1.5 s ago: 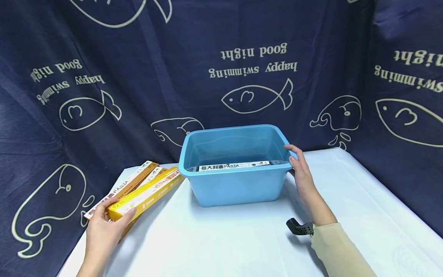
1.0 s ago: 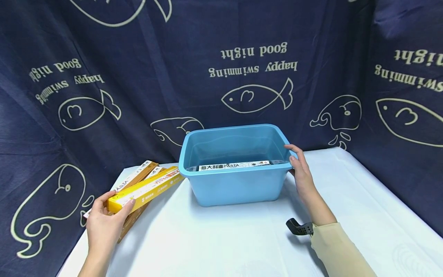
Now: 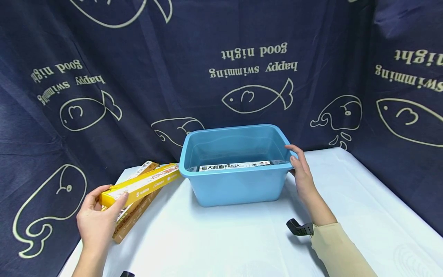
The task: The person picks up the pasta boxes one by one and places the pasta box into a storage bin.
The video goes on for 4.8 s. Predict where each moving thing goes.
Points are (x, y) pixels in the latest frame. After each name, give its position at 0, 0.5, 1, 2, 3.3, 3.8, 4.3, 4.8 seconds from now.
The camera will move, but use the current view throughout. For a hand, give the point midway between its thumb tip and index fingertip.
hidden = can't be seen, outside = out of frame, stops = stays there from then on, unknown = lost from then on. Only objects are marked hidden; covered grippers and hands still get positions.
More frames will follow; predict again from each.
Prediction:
yellow pasta box: (142, 185) (137, 178) (132, 164) (153, 154) (170, 150) (178, 148) (185, 148) (197, 146)
left hand: (117, 191) (109, 185) (97, 175) (115, 167) (132, 161) (137, 155) (145, 151) (160, 145)

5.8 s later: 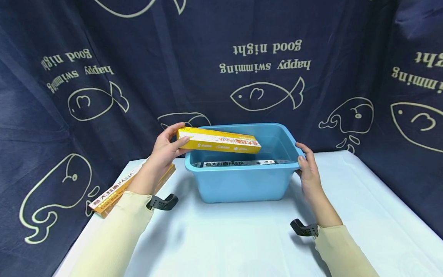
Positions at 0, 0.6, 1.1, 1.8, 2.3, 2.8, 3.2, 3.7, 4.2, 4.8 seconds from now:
yellow pasta box: (219, 141) (228, 139) (237, 142) (240, 144) (242, 143) (241, 146) (240, 160) stops
left hand: (187, 131) (200, 125) (213, 125) (216, 127) (213, 127) (211, 128) (209, 126) (207, 123) (203, 127) (196, 135)

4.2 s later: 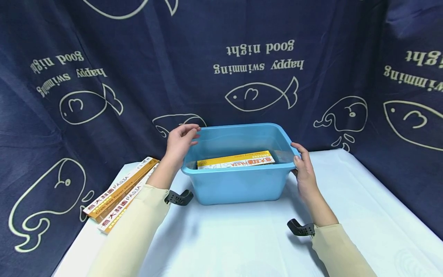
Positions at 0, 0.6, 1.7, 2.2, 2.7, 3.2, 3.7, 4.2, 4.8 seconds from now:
left hand: (198, 128) (191, 137) (169, 158) (159, 168) (146, 177) (135, 188) (127, 199) (122, 205) (122, 210)

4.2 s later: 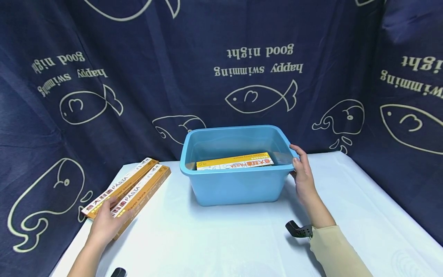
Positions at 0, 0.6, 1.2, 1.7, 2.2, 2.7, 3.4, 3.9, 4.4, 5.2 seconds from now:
orange-brown and white pasta box: (136, 199) (137, 199) (137, 199) (138, 198) (138, 188) (140, 182) (146, 174) (154, 167) (163, 160) (181, 156)
left hand: (121, 205) (121, 211) (121, 212) (122, 212) (121, 205) (122, 199) (125, 189) (129, 184) (138, 176) (151, 170)

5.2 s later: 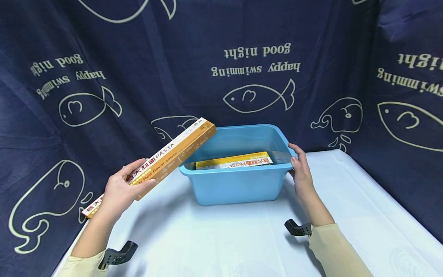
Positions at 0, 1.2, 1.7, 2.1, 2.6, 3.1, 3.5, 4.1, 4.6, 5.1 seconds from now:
orange-brown and white pasta box: (172, 156) (193, 150) (203, 146) (213, 143) (222, 142) (230, 144) (236, 150) (226, 161) (226, 167) (226, 167)
left hand: (150, 170) (171, 158) (179, 153) (188, 150) (197, 148) (206, 148) (212, 151) (214, 154) (216, 154) (210, 147)

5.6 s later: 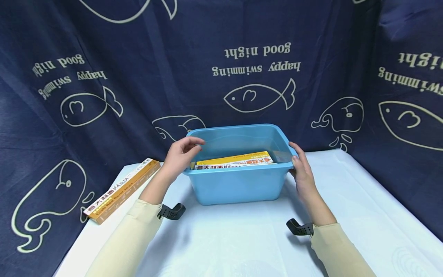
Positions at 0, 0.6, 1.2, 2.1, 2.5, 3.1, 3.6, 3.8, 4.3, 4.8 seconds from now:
left hand: (202, 145) (196, 146) (172, 151) (133, 167) (119, 179) (106, 188) (111, 195) (111, 196) (110, 200) (109, 200)

